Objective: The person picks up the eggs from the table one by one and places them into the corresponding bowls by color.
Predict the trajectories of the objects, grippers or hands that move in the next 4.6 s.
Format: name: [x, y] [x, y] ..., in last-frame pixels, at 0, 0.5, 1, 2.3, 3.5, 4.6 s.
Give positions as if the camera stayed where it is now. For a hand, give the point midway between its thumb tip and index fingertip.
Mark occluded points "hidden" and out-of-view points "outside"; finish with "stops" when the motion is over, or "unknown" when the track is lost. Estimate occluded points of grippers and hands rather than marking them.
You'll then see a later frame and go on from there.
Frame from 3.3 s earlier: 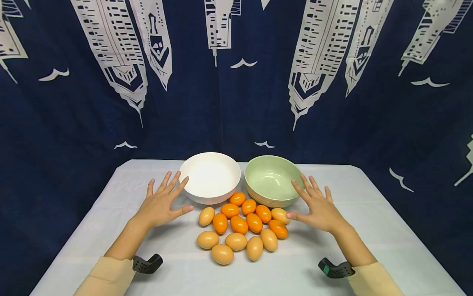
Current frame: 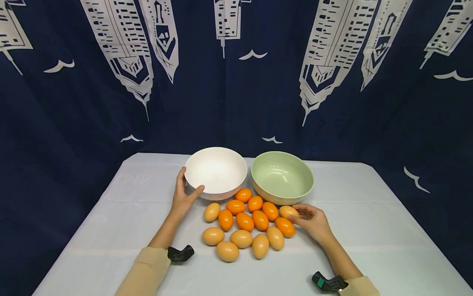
light tan egg: [289, 213] [289, 211] [286, 203] [257, 172] [226, 168] [215, 183]
right hand: [296, 212] [296, 209] [293, 202] [264, 171] [232, 167] [219, 181]

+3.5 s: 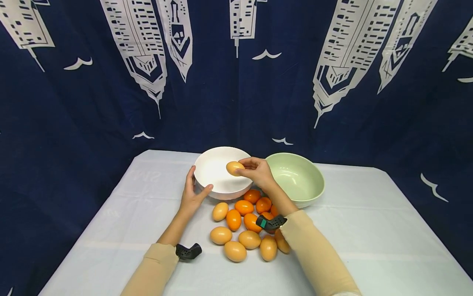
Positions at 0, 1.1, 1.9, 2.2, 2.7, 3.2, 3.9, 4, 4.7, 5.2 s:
light tan egg: [236, 169] [224, 183] [224, 187] [228, 184] stops
right hand: [242, 167] [228, 181] [228, 184] [229, 175] [245, 180] [264, 197] [282, 225] [285, 229] [288, 237] [289, 244]

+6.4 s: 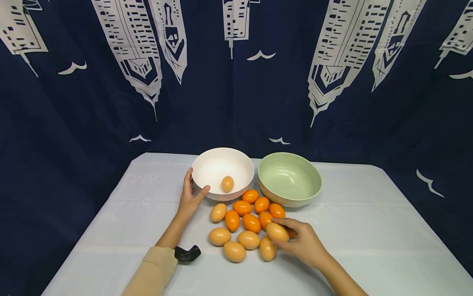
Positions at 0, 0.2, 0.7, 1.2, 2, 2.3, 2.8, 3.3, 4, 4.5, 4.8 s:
light tan egg: [277, 233] [273, 226] [258, 209] [246, 195] [231, 177] [229, 176] [229, 174] [228, 184] stops
right hand: [277, 231] [272, 225] [258, 207] [247, 194] [232, 176] [230, 174] [230, 174] [231, 183] [230, 181] [235, 171] [242, 177]

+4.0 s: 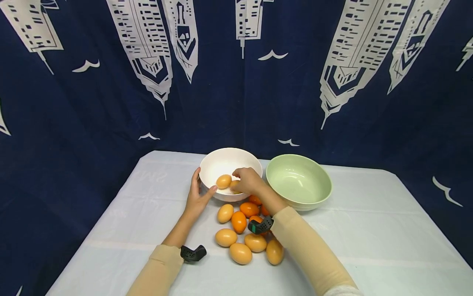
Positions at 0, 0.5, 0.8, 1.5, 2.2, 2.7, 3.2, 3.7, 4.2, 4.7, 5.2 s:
light tan egg: [274, 252] [274, 252] [274, 252] [274, 252] [274, 252] [274, 253] [274, 255] [275, 249] [268, 232] [258, 216] [248, 198]
right hand: [238, 182] [243, 172] [250, 178] [266, 203] [272, 233] [278, 248] [277, 256] [278, 250] [272, 232] [262, 215] [252, 197]

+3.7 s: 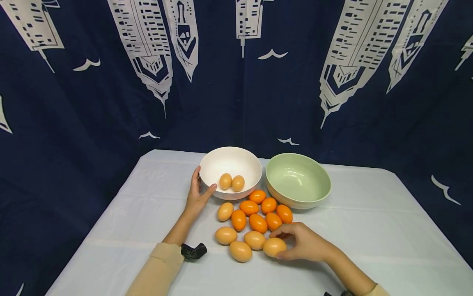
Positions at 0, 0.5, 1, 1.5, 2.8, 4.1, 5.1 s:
light tan egg: [274, 247] [268, 231] [258, 214] [248, 197] [230, 185] stops
right hand: [277, 248] [272, 230] [262, 213] [252, 195] [235, 185] [237, 184] [248, 201]

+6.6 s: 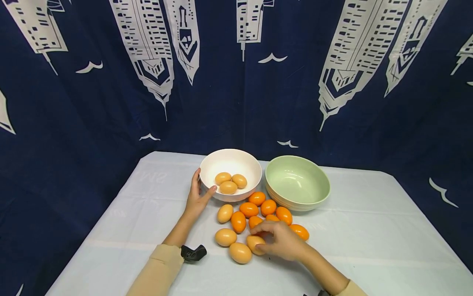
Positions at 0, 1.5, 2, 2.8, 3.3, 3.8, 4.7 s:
light tan egg: [256, 245] [266, 243] [261, 229] [251, 206] [245, 192] [238, 183] [234, 188]
right hand: [257, 241] [265, 245] [261, 231] [251, 205] [245, 191] [239, 183] [236, 188]

